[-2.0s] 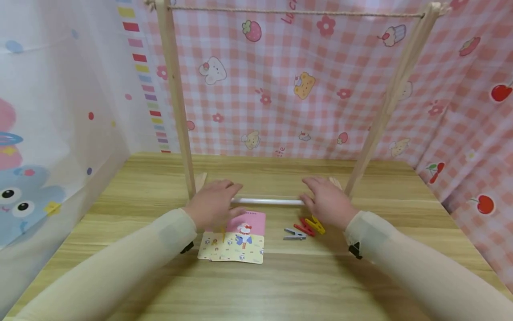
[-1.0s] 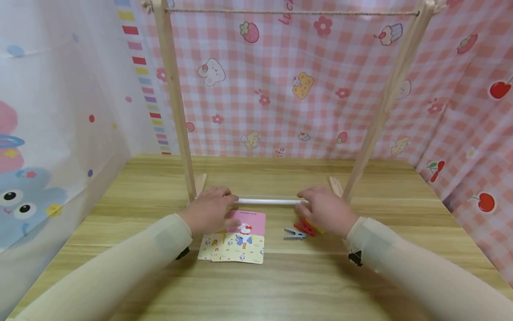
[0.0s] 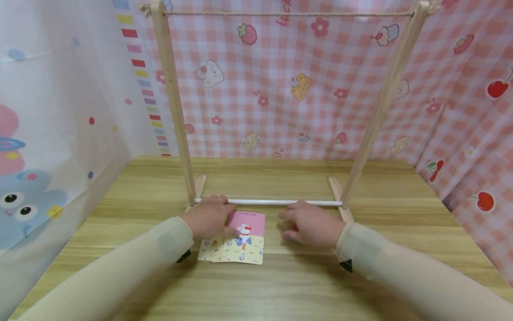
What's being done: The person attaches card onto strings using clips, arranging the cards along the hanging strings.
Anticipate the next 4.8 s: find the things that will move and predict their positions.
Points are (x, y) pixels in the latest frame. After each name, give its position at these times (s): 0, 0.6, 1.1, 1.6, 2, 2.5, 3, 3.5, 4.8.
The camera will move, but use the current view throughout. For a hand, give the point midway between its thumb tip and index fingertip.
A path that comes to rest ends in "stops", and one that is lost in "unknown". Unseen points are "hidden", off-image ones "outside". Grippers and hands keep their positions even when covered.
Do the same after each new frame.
pink and yellow bunny card: (244, 238) (244, 239) (245, 238) (244, 234) (243, 231) (241, 228) (244, 220) (245, 207) (240, 180)
gray clothespin: (291, 234) (287, 232) (286, 232) (285, 231) (284, 225) (284, 214) (282, 204) (278, 194) (274, 169)
left hand: (239, 219) (239, 223) (239, 220) (238, 215) (237, 210) (236, 202) (235, 195) (234, 190) (229, 166)
right hand: (279, 224) (280, 234) (281, 234) (280, 230) (278, 223) (275, 213) (278, 202) (279, 192) (277, 170)

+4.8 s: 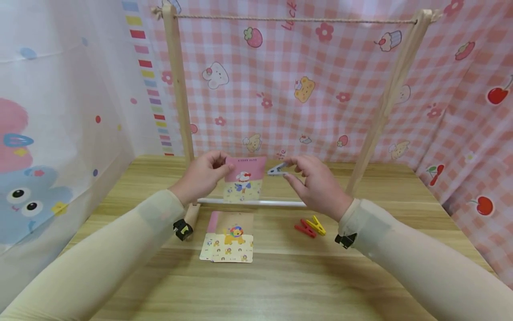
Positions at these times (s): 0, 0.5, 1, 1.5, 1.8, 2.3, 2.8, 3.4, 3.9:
pink and yellow bunny card: (244, 180) (244, 173) (243, 162) (241, 155) (240, 149) (239, 137) (239, 123) (239, 108) (239, 94)
gray clothespin: (278, 169) (278, 162) (277, 156) (275, 146) (275, 139) (275, 123) (277, 104) (276, 80) (276, 57)
left hand: (233, 166) (232, 160) (229, 151) (228, 142) (226, 137) (225, 124) (226, 108) (225, 92) (224, 76)
right hand: (280, 170) (281, 162) (280, 156) (279, 147) (279, 141) (280, 125) (282, 105) (280, 82) (281, 59)

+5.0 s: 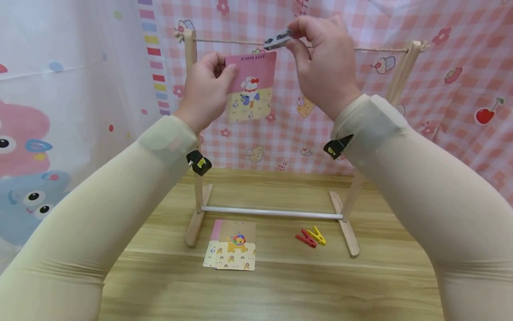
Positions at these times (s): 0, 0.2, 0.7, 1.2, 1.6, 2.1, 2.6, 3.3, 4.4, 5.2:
gray clothespin: (277, 41) (277, 37) (272, 40) (266, 43) (264, 45) (262, 48) (261, 50) (260, 53) stops
right hand: (281, 42) (281, 39) (274, 41) (268, 43) (266, 46) (265, 48) (262, 49) (261, 50) (259, 49) (257, 48)

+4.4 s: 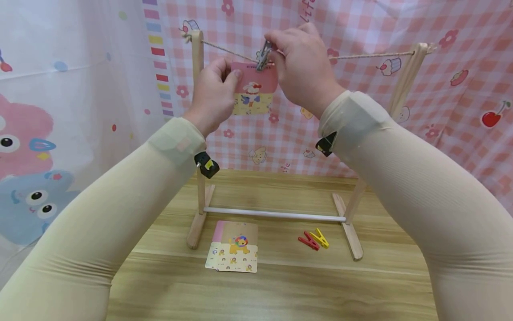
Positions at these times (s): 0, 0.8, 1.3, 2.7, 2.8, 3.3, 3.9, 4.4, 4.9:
gray clothespin: (264, 56) (264, 57) (264, 55) (264, 46) (263, 43) stops
left hand: (241, 76) (243, 76) (243, 74) (242, 69) (242, 69) (243, 69) (245, 102) (248, 138) (253, 175)
right hand: (264, 50) (262, 49) (262, 46) (267, 42) (268, 42) (275, 52) (298, 102) (305, 147) (307, 181)

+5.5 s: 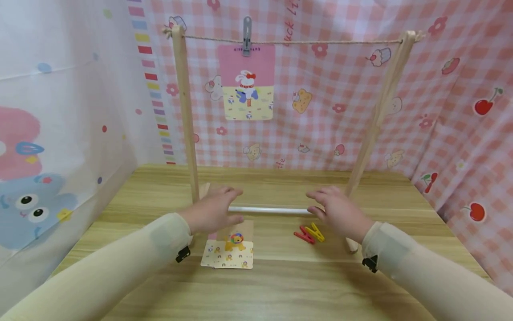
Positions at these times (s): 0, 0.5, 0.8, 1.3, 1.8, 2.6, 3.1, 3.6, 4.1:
left hand: (244, 203) (242, 219) (242, 222) (238, 228) unknown
right hand: (303, 200) (303, 216) (302, 218) (299, 224) (298, 227) (296, 233) (299, 232) (295, 232) (294, 234)

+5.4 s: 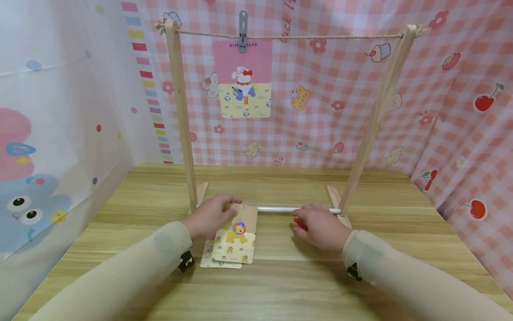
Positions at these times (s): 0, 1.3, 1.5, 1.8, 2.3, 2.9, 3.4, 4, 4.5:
tan and yellow lion card: (236, 235) (244, 214) (245, 213) (246, 212) (246, 211) (250, 204) (253, 197) (259, 186) (266, 177)
red clothespin: (300, 222) (298, 206) (297, 205) (296, 203) (297, 196) (297, 192) (297, 187) (300, 179) (305, 168)
left hand: (240, 204) (241, 198) (242, 199) (242, 199) (240, 200) (243, 194) (246, 188) (248, 179) (251, 171)
right hand: (289, 221) (293, 203) (294, 202) (296, 200) (298, 195) (299, 190) (300, 186) (304, 179) (308, 169)

